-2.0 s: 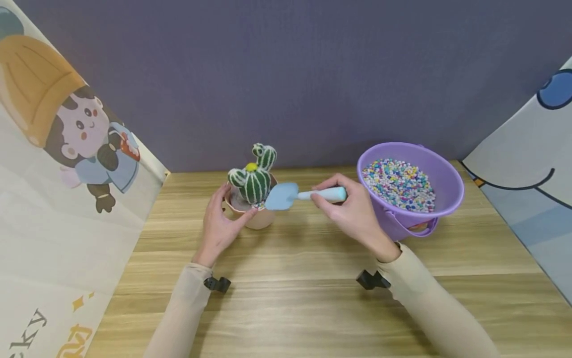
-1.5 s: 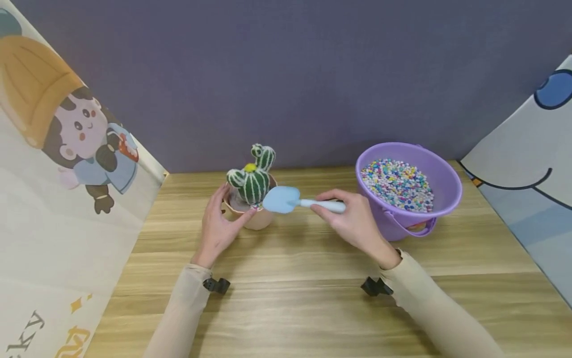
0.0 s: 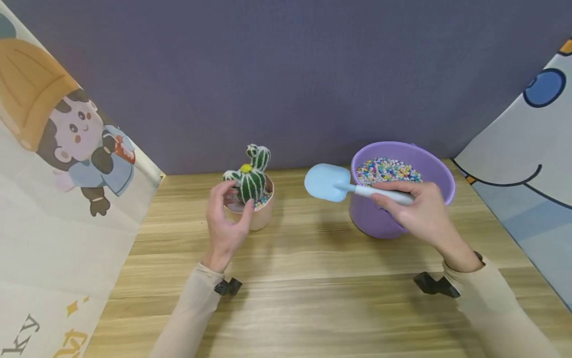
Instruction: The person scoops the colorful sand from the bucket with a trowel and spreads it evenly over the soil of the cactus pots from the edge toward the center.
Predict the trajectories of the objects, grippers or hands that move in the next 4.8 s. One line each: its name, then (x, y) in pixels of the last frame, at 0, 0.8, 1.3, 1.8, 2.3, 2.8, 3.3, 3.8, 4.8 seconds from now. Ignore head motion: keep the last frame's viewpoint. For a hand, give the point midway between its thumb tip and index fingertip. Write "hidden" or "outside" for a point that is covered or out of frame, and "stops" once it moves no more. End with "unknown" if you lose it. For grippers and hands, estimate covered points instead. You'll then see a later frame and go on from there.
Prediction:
light blue plastic trowel: (350, 188) (392, 178) (408, 182) (417, 189) (445, 194) (447, 188) (405, 183) (416, 179) (425, 182)
left hand: (245, 191) (291, 193) (317, 200) (342, 193) (360, 190) (371, 187) stops
right hand: (377, 193) (422, 182) (437, 185) (447, 190) (477, 190) (479, 187) (428, 183) (442, 179) (455, 182)

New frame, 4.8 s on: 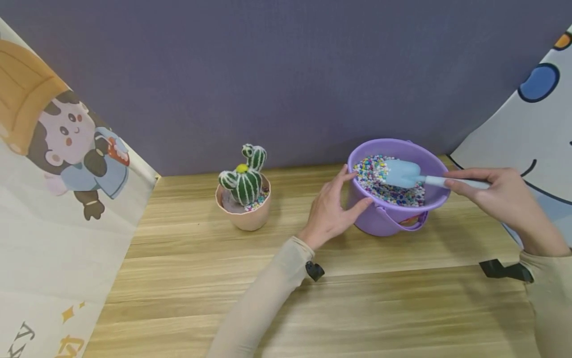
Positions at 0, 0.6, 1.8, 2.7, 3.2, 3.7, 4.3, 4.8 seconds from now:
light blue plastic trowel: (422, 179) (421, 184) (417, 178) (394, 179) (381, 184) (368, 187) (352, 194) (338, 197)
left hand: (367, 185) (367, 186) (360, 190) (334, 196) (321, 199) (307, 202) (295, 204) (281, 205)
right hand: (451, 179) (451, 183) (446, 180) (424, 181) (409, 184) (395, 189) (379, 195) (364, 198)

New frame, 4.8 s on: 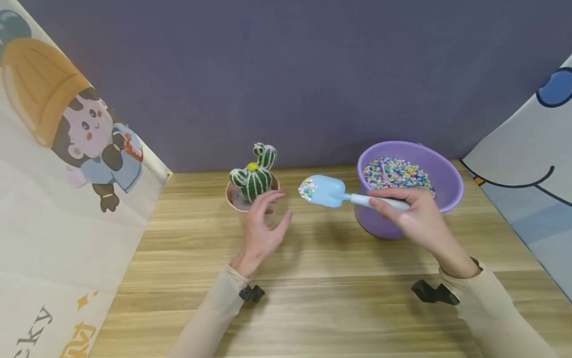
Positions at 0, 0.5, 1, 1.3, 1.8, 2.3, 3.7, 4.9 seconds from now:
light blue plastic trowel: (347, 197) (338, 200) (327, 202) (320, 202) (311, 202) (301, 202) (297, 197) (300, 198)
left hand: (290, 204) (276, 205) (257, 204) (249, 200) (243, 195) (244, 196) (250, 197) (254, 198)
right hand: (373, 199) (362, 202) (350, 205) (341, 203) (332, 202) (320, 202) (309, 195) (313, 197)

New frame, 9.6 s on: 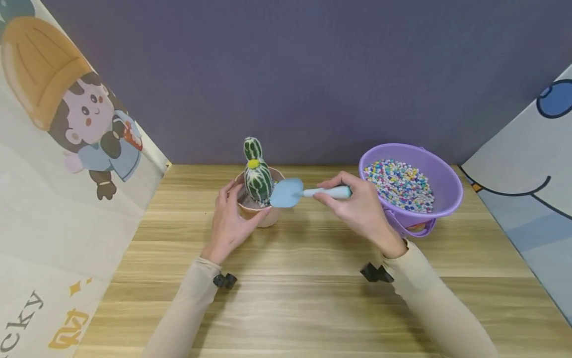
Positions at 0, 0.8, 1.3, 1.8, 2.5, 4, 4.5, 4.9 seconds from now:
light blue plastic trowel: (304, 193) (305, 196) (304, 203) (315, 196) (348, 181) (408, 185) (415, 191) (444, 186)
left hand: (257, 197) (257, 197) (256, 197) (255, 192) (272, 194) (360, 197) (382, 195) (385, 196)
right hand: (321, 194) (324, 198) (321, 207) (333, 200) (370, 188) (435, 191) (440, 194) (473, 190)

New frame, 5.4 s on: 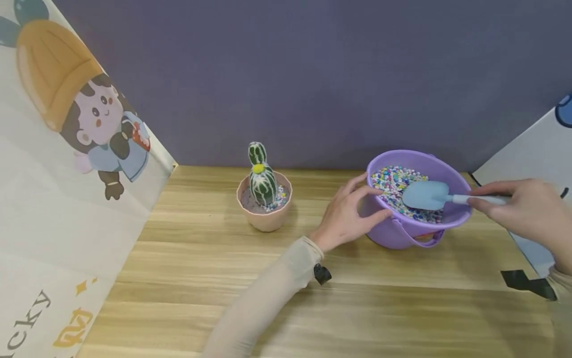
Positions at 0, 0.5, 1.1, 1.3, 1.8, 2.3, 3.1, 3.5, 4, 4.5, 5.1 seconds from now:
light blue plastic trowel: (450, 198) (429, 198) (426, 192) (433, 191) (439, 192) (438, 190) (412, 194) (398, 198) (383, 200) (367, 201) (355, 202)
left hand: (391, 203) (391, 203) (390, 203) (390, 203) (390, 203) (379, 204) (352, 210) (335, 211) (319, 212) (307, 213) (290, 211)
right hand: (481, 195) (455, 198) (453, 195) (459, 195) (468, 197) (467, 196) (444, 200) (427, 202) (409, 204) (392, 205) (378, 205)

